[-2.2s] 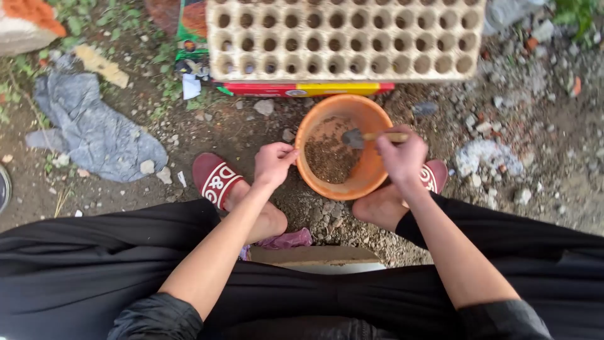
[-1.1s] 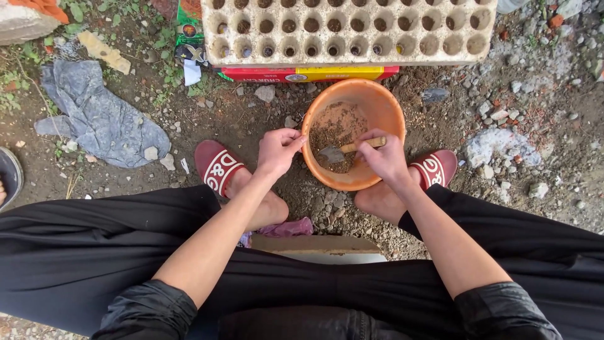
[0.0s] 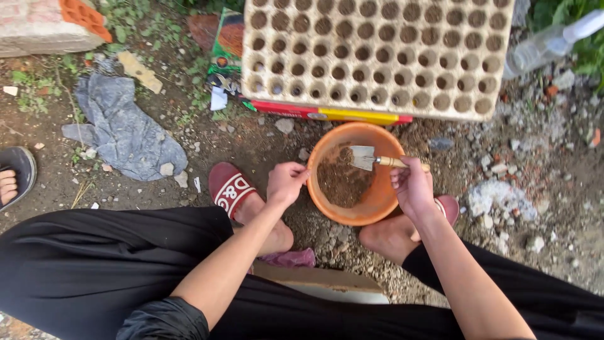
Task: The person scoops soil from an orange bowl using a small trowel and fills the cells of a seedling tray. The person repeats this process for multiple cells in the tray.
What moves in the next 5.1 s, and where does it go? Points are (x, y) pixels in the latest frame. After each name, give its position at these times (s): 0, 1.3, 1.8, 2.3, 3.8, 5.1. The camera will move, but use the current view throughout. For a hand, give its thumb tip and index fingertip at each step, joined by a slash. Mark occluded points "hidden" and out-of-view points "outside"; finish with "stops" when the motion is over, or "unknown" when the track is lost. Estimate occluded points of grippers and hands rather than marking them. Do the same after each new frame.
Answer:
small trowel with wooden handle: (382, 161) (289, 60) (331, 75) (306, 63) (282, 37) (275, 39)
right hand: (401, 156)/(398, 165) (295, 63)/(294, 57) (360, 79)/(351, 83) (295, 73)/(310, 98) (271, 51)/(279, 55) (262, 57)/(281, 66)

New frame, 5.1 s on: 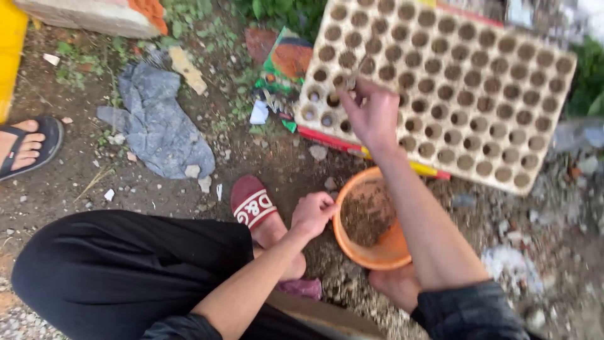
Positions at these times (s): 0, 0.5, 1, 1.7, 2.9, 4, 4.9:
small trowel with wooden handle: (353, 81) (356, 89) (346, 88) (353, 82) (350, 84) (391, 253) (392, 245)
orange plastic bowl: (381, 218) (385, 219) (384, 218) (385, 217) (384, 219) (394, 218) (392, 219)
right hand: (336, 94)/(352, 106) (339, 109)/(353, 117) (337, 102)/(349, 108) (337, 96)/(352, 105) (335, 97)/(341, 102) (380, 258)/(387, 262) (384, 257)/(384, 232)

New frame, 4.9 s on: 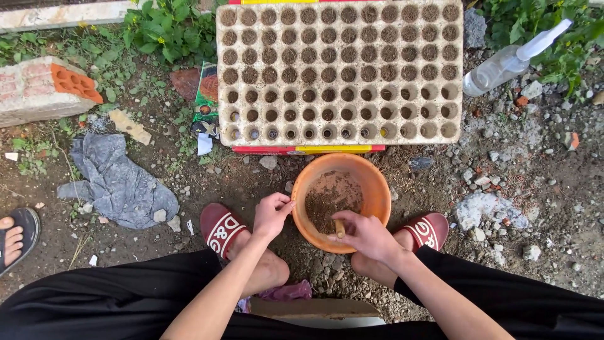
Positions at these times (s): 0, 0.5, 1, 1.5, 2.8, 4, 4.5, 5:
small trowel with wooden handle: (340, 228) (350, 209) (350, 199) (346, 211) (348, 217) (366, 191) (301, 119) (261, 105)
orange plastic bowl: (342, 202) (340, 202) (343, 203) (343, 202) (344, 202) (337, 201) (333, 203) (329, 205)
right hand: (334, 240)/(331, 218) (342, 215)/(347, 202) (349, 202)/(354, 196) (343, 217)/(342, 209) (360, 212)/(353, 209) (394, 188)/(381, 186) (337, 117)/(329, 116) (280, 98)/(274, 97)

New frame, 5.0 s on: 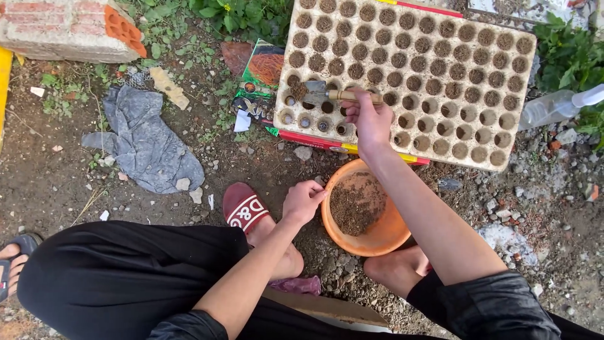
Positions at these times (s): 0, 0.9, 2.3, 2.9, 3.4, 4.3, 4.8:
small trowel with wooden handle: (334, 94) (306, 118) (413, 201) (392, 224) (386, 225) (378, 215) (376, 219)
orange plastic bowl: (368, 207) (369, 206) (372, 203) (374, 205) (373, 203) (379, 205) (383, 208)
left hand: (326, 194)/(326, 192) (327, 193)/(326, 192) (328, 194)/(327, 188) (328, 196)/(326, 192) (327, 199)/(324, 195) (333, 203)/(331, 199) (340, 204)/(338, 199)
right hand: (357, 91)/(348, 90) (317, 136)/(310, 129) (420, 197)/(419, 196) (393, 227)/(388, 221) (394, 222)/(389, 216) (388, 213)/(381, 215) (393, 218)/(384, 215)

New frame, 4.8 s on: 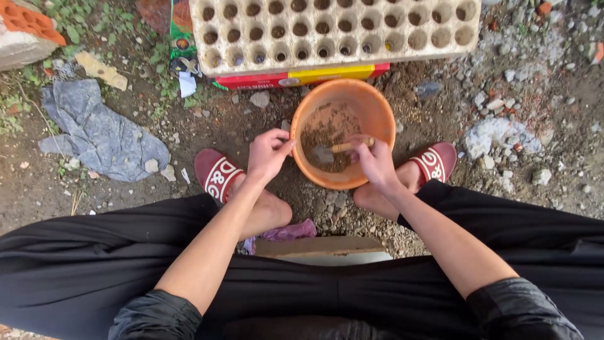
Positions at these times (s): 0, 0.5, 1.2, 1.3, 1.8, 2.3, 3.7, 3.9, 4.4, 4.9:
small trowel with wooden handle: (339, 148) (334, 157) (353, 137) (354, 128) (296, 41) (223, 18) outside outside (197, 21) (194, 3)
orange plastic bowl: (343, 134) (347, 138) (342, 136) (338, 135) (332, 137) (330, 136) (329, 139) (329, 138) (325, 139) (323, 139)
left hand: (296, 142)/(295, 139) (301, 146)/(302, 140) (297, 143)/(295, 139) (291, 144)/(290, 140) (286, 147)/(286, 142) (284, 145)/(284, 140) (283, 147)/(282, 145) stops
right hand: (355, 142)/(347, 141) (335, 158)/(325, 152) (384, 128)/(368, 129) (388, 122)/(372, 122) (339, 32)/(324, 33) (233, 8)/(231, 16) outside outside (193, 42)/(200, 32) (187, 30)/(208, 33)

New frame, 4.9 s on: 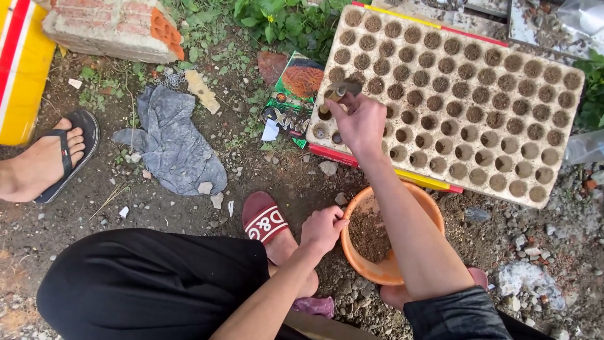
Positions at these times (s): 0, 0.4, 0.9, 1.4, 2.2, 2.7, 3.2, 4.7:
small trowel with wooden handle: (341, 93) (337, 99) (337, 96) (336, 100) (333, 97) (330, 95) (327, 99) (339, 106)
right hand: (323, 109)/(339, 117) (325, 112)/(339, 111) (324, 110)/(333, 112) (322, 111)/(338, 108) (322, 109)/(329, 108) (326, 106)/(338, 96) (321, 112)/(329, 99) (326, 111)/(337, 107)

